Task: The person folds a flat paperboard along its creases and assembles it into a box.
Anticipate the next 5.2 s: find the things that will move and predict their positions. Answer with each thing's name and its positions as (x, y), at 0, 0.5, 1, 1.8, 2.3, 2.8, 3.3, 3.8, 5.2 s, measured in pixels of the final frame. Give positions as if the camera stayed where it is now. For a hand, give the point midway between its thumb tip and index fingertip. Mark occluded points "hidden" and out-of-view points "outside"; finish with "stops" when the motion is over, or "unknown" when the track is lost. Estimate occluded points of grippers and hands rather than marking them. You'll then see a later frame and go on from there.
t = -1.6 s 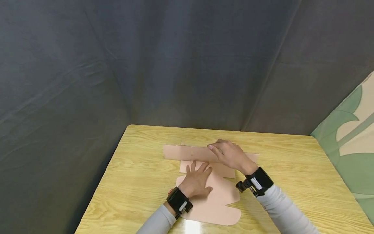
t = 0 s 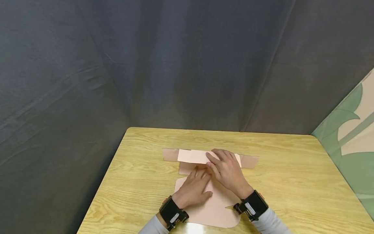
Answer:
left hand: (216, 182) (201, 167) (195, 160) (194, 159) (196, 160) stops

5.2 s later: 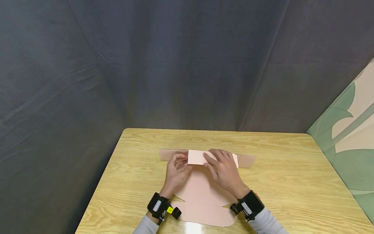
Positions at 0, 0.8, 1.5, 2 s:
left hand: (193, 163) (184, 164) stops

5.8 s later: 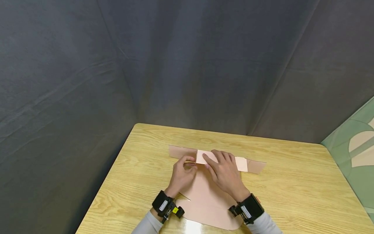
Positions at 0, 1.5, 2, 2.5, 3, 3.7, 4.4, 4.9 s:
left hand: (200, 165) (202, 166) (199, 166) (188, 151) (187, 153) (187, 156) (187, 158) (190, 160)

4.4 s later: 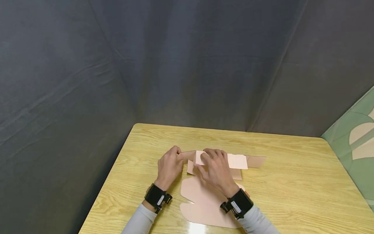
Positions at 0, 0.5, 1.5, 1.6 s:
left hand: (186, 156) (189, 158) (194, 162) (195, 162)

